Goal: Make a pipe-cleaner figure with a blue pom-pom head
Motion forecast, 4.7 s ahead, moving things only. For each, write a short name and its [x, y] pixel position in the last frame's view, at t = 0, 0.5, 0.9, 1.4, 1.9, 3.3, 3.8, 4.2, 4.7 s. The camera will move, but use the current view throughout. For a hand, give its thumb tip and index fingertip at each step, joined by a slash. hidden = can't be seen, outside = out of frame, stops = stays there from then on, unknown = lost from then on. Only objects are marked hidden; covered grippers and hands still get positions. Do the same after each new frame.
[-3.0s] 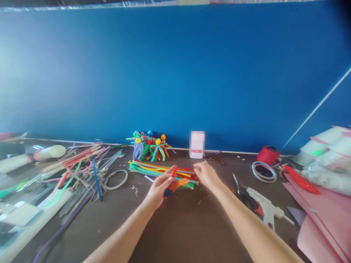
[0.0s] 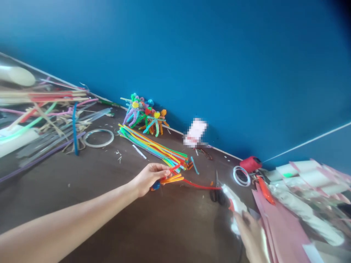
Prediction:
long red pipe cleaner: [199, 186] [189, 182] [214, 187] [214, 187] [213, 188] [209, 193] stops
white hot glue gun: [236, 203] [198, 184] [197, 184] [198, 184] [198, 185] [245, 221] stops
right hand: [234, 210]/[237, 216] [198, 198]/[201, 194] [197, 197]/[201, 192] [197, 197]/[202, 192] [196, 199]/[201, 194] [177, 177]/[173, 176] [177, 180]/[174, 178] [177, 180]/[174, 177] [176, 183]/[173, 181]

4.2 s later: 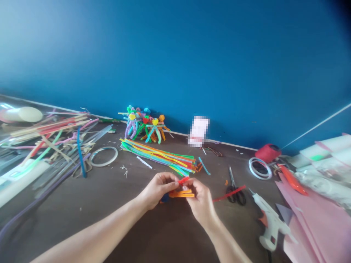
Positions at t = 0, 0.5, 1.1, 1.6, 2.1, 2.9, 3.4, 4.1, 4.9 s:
pipe-cleaner figure with blue pom-pom head: [176, 191] [178, 192] [178, 193] [175, 213] [176, 197] [175, 195] [178, 195] [178, 208] [175, 207]
long red pipe cleaner: [222, 197] [223, 197] [224, 203] [226, 206] [228, 211] [224, 211] [222, 209] [225, 209] [226, 208]
left hand: [181, 183]/[178, 184] [180, 185]/[178, 186] [175, 186]/[177, 187] [173, 201]/[177, 205] [182, 188]/[178, 192] [182, 187]/[184, 187] [179, 187]/[179, 190] [176, 197]/[180, 200] [177, 196]/[179, 196]
right hand: [185, 187]/[181, 184] [183, 191]/[180, 189] [186, 193]/[181, 195] [183, 198]/[183, 200] [183, 192]/[183, 196] [183, 193]/[180, 194] [184, 198]/[178, 194] [186, 195]/[183, 197] [186, 195]/[183, 198]

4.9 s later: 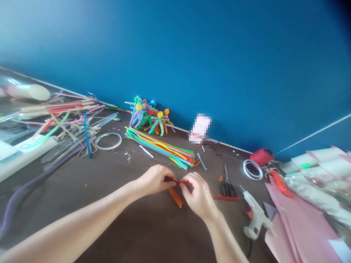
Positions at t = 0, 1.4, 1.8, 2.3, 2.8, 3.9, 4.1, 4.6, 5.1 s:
pipe-cleaner figure with blue pom-pom head: [174, 192] [180, 192] [179, 186] [176, 189] [177, 196] [175, 191] [177, 195] [179, 187] [179, 184]
long red pipe cleaner: [219, 197] [199, 213] [188, 177] [219, 208] [187, 190] [182, 184] [186, 183] [201, 218] [203, 221]
left hand: [176, 183]/[177, 184] [182, 182]/[183, 182] [179, 176]/[182, 177] [172, 179]/[175, 181] [179, 187]/[180, 188] [176, 181]/[175, 183] [179, 187]/[177, 188] [180, 179]/[180, 178] [176, 177]/[178, 178]
right hand: [185, 183]/[181, 186] [183, 182]/[187, 186] [179, 182]/[178, 183] [183, 187]/[179, 188] [183, 182]/[181, 187] [183, 185]/[179, 187] [184, 182]/[182, 183] [179, 183]/[176, 182] [177, 186]/[174, 186]

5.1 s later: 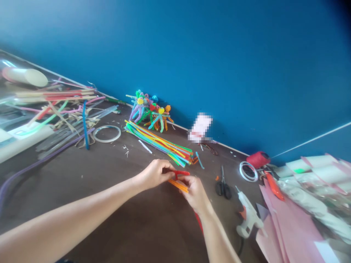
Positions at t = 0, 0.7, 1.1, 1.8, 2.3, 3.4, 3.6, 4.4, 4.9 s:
pipe-cleaner figure with blue pom-pom head: [176, 181] [170, 191] [176, 192] [173, 177] [173, 184] [174, 175] stops
long red pipe cleaner: [198, 218] [183, 182] [201, 224] [198, 215] [199, 166] [189, 216] [188, 215] [170, 217] [203, 170]
left hand: [174, 174]/[176, 175] [173, 181]/[174, 183] [178, 186]/[177, 186] [173, 171]/[174, 172] [173, 177]/[174, 179] [174, 173]/[177, 167] [174, 172]/[177, 166] [179, 170]/[177, 170] [179, 171]/[177, 169]
right hand: [174, 183]/[172, 183] [180, 181]/[176, 182] [180, 179]/[181, 185] [176, 183]/[172, 183] [175, 184]/[172, 182] [185, 180]/[182, 175] [184, 179]/[181, 175] [182, 177]/[180, 176] [181, 174]/[180, 178]

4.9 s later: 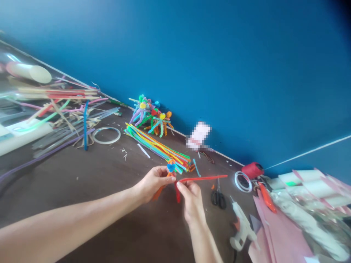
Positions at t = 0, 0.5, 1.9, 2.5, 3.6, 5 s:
pipe-cleaner figure with blue pom-pom head: [171, 179] [173, 183] [170, 179] [168, 173] [174, 181] [173, 197]
long red pipe cleaner: [201, 178] [183, 190] [202, 186] [204, 206] [210, 208] [188, 168]
left hand: [178, 179]/[176, 176] [179, 183]/[177, 182] [175, 177]/[174, 176] [173, 171]/[169, 170] [178, 181]/[174, 180] [173, 193]/[171, 192]
right hand: [179, 181]/[177, 185] [181, 188]/[182, 186] [180, 180]/[181, 182] [174, 179]/[168, 175] [179, 182]/[175, 182] [176, 187]/[175, 189]

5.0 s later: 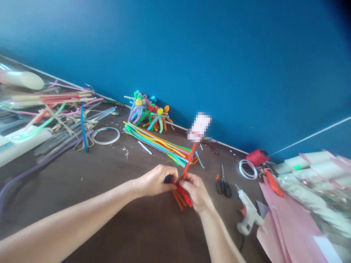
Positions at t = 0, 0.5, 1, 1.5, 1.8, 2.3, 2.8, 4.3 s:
pipe-cleaner figure with blue pom-pom head: [177, 190] [178, 185] [177, 177] [177, 180] [178, 180] [178, 182] [178, 181] [172, 178]
long red pipe cleaner: [189, 161] [194, 171] [210, 185] [211, 184] [207, 181] [213, 184] [214, 186] [193, 225]
left hand: [176, 186]/[174, 186] [180, 181]/[174, 177] [178, 171]/[177, 173] [179, 174]/[178, 176] [180, 176]/[178, 178] [180, 177]/[177, 178] [179, 177]/[178, 176] [173, 174]/[171, 176]
right hand: [179, 181]/[178, 182] [183, 176]/[184, 178] [181, 173]/[179, 175] [181, 175]/[179, 176] [180, 175]/[181, 177] [188, 171]/[186, 172] [186, 172]/[184, 172] [181, 187]/[173, 180]

